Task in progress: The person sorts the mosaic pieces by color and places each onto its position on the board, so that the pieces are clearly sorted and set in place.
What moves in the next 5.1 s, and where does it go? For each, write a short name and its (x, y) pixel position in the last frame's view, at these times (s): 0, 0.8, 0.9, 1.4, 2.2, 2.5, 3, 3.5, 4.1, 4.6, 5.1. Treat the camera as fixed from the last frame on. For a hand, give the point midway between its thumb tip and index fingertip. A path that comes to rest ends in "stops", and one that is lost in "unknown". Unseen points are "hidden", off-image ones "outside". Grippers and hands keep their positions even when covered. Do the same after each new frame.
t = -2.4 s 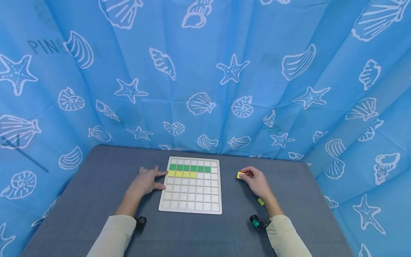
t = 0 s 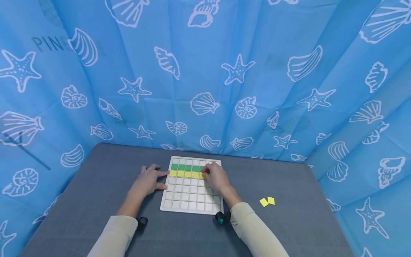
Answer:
right hand: (206, 174) (207, 174) (208, 172) (214, 168) (230, 171) (236, 172) (250, 176) (259, 183) (269, 192) (274, 200) (277, 201)

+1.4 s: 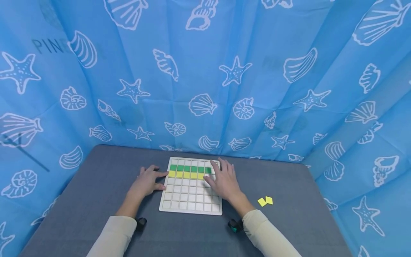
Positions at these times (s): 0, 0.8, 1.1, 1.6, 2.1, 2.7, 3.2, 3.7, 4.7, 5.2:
yellow square mosaic tile: (269, 200) (269, 200) (269, 200) (269, 200) (269, 200) (269, 200) (269, 199) (273, 199) (262, 188) (253, 184)
right hand: (212, 169) (228, 171) (235, 173) (248, 176) (257, 183) (267, 192) (272, 199) (275, 200) (265, 187) (256, 184)

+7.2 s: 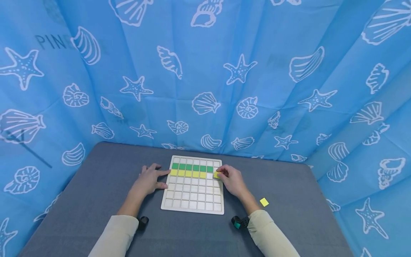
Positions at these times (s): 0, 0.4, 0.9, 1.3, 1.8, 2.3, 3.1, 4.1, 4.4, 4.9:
right hand: (221, 173) (217, 172) (214, 174) (214, 175) (214, 178) (215, 171) (221, 172) (246, 181) (254, 184) (263, 191)

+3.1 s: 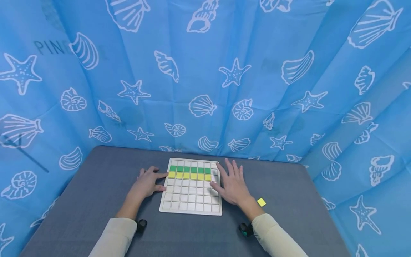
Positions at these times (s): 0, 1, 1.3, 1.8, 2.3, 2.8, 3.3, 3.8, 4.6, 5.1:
yellow square mosaic tile: (261, 202) (261, 202) (261, 202) (261, 202) (261, 202) (262, 200) (260, 198) (255, 194) (241, 185) (232, 182)
right hand: (218, 173) (243, 181) (251, 185) (260, 191) (262, 197) (264, 201) (262, 199) (256, 193) (245, 183) (236, 180)

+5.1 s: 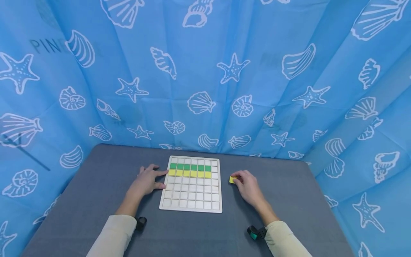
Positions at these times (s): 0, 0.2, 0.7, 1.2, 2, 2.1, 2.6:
yellow square mosaic tile: (232, 180) (229, 178) (220, 177) (216, 175) (214, 175) (214, 175) hidden
right hand: (236, 178) (233, 176) (225, 175) (221, 173) stops

